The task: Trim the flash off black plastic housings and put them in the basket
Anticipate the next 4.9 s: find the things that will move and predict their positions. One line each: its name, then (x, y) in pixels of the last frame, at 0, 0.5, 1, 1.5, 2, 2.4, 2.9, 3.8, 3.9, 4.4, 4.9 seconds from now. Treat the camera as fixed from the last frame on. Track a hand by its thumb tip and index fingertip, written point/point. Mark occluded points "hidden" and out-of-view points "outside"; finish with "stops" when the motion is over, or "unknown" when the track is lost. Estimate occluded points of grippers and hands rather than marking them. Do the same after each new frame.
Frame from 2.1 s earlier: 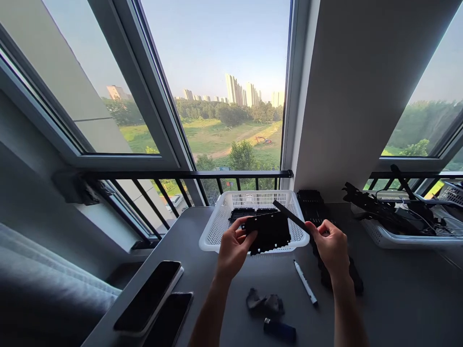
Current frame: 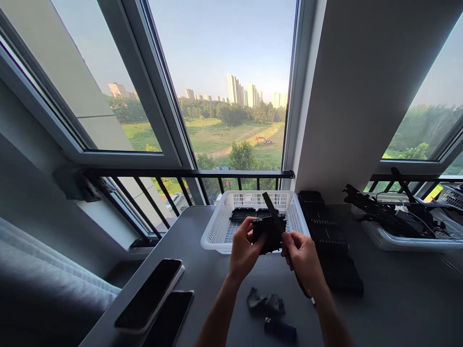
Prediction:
black plastic housing: (268, 234) (267, 234) (265, 233) (267, 233) (261, 232) (257, 229) (268, 239) (263, 231) stops
flat file with yellow-black handle: (287, 240) (286, 241) (286, 242) (278, 247) (290, 242) (288, 244) (299, 235) (299, 235) (306, 234) (312, 233) (312, 233)
left hand: (269, 234)/(264, 227) (267, 232)/(260, 226) (267, 232)/(257, 226) (269, 233)/(260, 227) (260, 230)/(251, 223) (253, 225)/(242, 214) (266, 232)/(261, 224) (260, 227)/(253, 220) stops
right hand: (281, 234)/(282, 252) (283, 234)/(285, 252) (284, 235)/(285, 255) (275, 239)/(278, 259) (285, 233)/(286, 250) (274, 239)/(277, 242) (294, 228)/(291, 233) (292, 227)/(304, 237) (296, 227)/(306, 238) (303, 225)/(310, 231) (303, 224)/(311, 227)

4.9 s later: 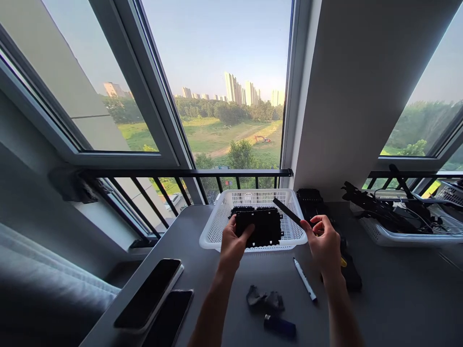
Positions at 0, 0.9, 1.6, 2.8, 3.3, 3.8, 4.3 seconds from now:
black plastic housing: (258, 228) (269, 234) (277, 240) (268, 226) (280, 247) (268, 238) (266, 235)
flat file with yellow-black handle: (310, 230) (290, 238) (306, 230) (301, 233) (307, 230) (288, 244) (292, 242)
left hand: (257, 224)/(250, 217) (268, 229)/(261, 221) (274, 234)/(269, 230) (255, 217)/(257, 215) (282, 243)/(279, 230) (270, 233)/(265, 223) (267, 232)/(261, 223)
right hand: (301, 222)/(309, 225) (283, 231)/(291, 232) (286, 228)/(303, 216) (288, 231)/(289, 221) (292, 225)/(294, 219) (280, 234)/(281, 250) (283, 232)/(283, 247)

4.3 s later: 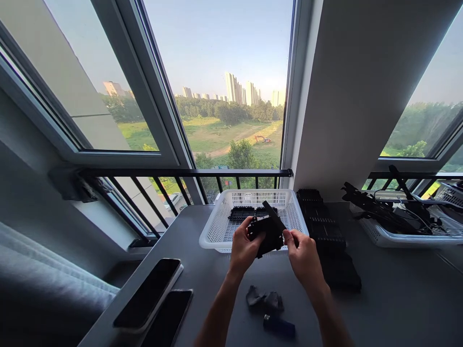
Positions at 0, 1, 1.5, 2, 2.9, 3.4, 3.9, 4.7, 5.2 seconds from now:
black plastic housing: (266, 235) (266, 234) (269, 233) (271, 231) (264, 214) (265, 219) (265, 219) (256, 220) (262, 222)
flat file with yellow-black handle: (292, 242) (287, 244) (305, 234) (307, 239) (303, 239) (294, 243) (294, 242) (311, 238) (318, 233)
left hand: (267, 232)/(261, 224) (269, 231)/(265, 225) (268, 234)/(258, 227) (254, 223)/(258, 224) (256, 230)/(251, 214) (257, 223)/(254, 217) (257, 223)/(253, 217) (251, 221)/(247, 211) (255, 222)/(251, 216)
right hand: (283, 232)/(283, 248) (279, 234)/(282, 251) (299, 222)/(291, 224) (291, 230)/(291, 216) (293, 232)/(302, 250) (281, 236)/(291, 252) (281, 236)/(293, 251) (300, 232)/(307, 247) (307, 227)/(311, 242)

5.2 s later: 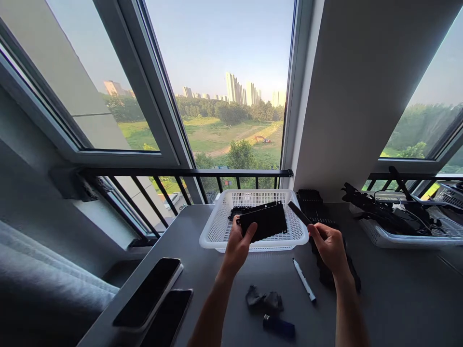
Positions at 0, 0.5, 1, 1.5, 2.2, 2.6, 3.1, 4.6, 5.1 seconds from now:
black plastic housing: (263, 222) (275, 222) (285, 218) (266, 236) (265, 240) (261, 238) (266, 240) (272, 240) (273, 229)
flat file with yellow-black handle: (319, 233) (305, 232) (298, 250) (291, 247) (301, 252) (307, 247) (303, 252) (302, 245) (306, 235)
left hand: (256, 222)/(252, 216) (268, 230)/(262, 225) (286, 244)/(290, 239) (273, 235)/(255, 215) (262, 237)/(252, 222) (260, 235)/(245, 217) (261, 238)/(243, 227) (267, 240)/(255, 238) (272, 230)/(257, 209)
right hand: (307, 227)/(312, 242) (287, 229)/(298, 224) (289, 232)/(280, 226) (284, 249)/(273, 248) (285, 247)/(295, 256) (293, 244)/(304, 254) (292, 246)/(304, 257) (292, 238)/(295, 239) (292, 231)/(298, 222)

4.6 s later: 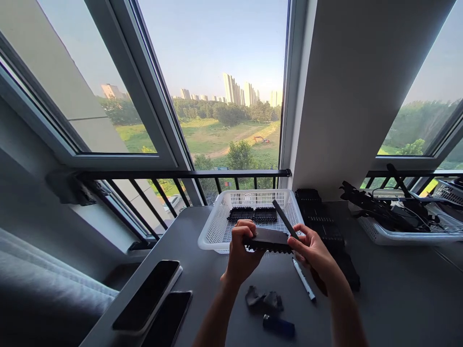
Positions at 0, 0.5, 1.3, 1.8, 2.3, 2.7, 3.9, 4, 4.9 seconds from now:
black plastic housing: (269, 240) (270, 228) (269, 234) (270, 237) (267, 235) (265, 236) (262, 227) (262, 226) (247, 225)
flat file with yellow-black handle: (299, 244) (303, 234) (301, 247) (304, 247) (307, 246) (314, 249) (295, 257) (298, 266) (299, 299)
left hand: (264, 240)/(251, 238) (269, 230)/(254, 209) (258, 234)/(260, 229) (262, 236)/(261, 232) (262, 236)/(259, 231) (259, 238)/(257, 232) unknown
right hand: (289, 238)/(292, 238) (289, 231)/(295, 221) (286, 240)/(303, 255) (290, 239)/(304, 256) (292, 240)/(303, 256) (302, 242)/(313, 258) (274, 258)/(281, 242) (280, 264)/(288, 242) (293, 290)/(285, 277)

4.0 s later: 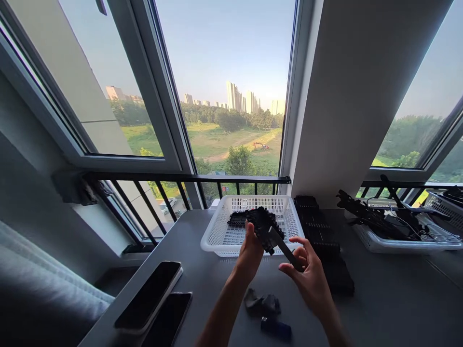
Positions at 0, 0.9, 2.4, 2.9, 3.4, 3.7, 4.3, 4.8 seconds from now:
black plastic housing: (263, 228) (248, 227) (253, 231) (261, 234) (265, 237) (257, 232) (261, 236) (263, 238)
flat file with yellow-black handle: (296, 264) (295, 303) (294, 294) stops
gray cloth scrap: (262, 304) (262, 304) (290, 231) (285, 236) (289, 230) (278, 230) (282, 226) (290, 225)
left hand: (250, 221)/(261, 214) (235, 220)/(251, 215) (243, 220)/(258, 218) (251, 221)/(264, 225) (255, 228)/(268, 231) (244, 221)/(259, 216) (249, 223)/(266, 219) (250, 223)/(269, 222)
right hand: (279, 263)/(286, 243) (289, 294)/(282, 280) (291, 229)/(289, 221) (283, 230)/(279, 225) (288, 233)/(285, 216) (278, 246)/(269, 227) (283, 242)/(275, 220) (291, 237)/(286, 217)

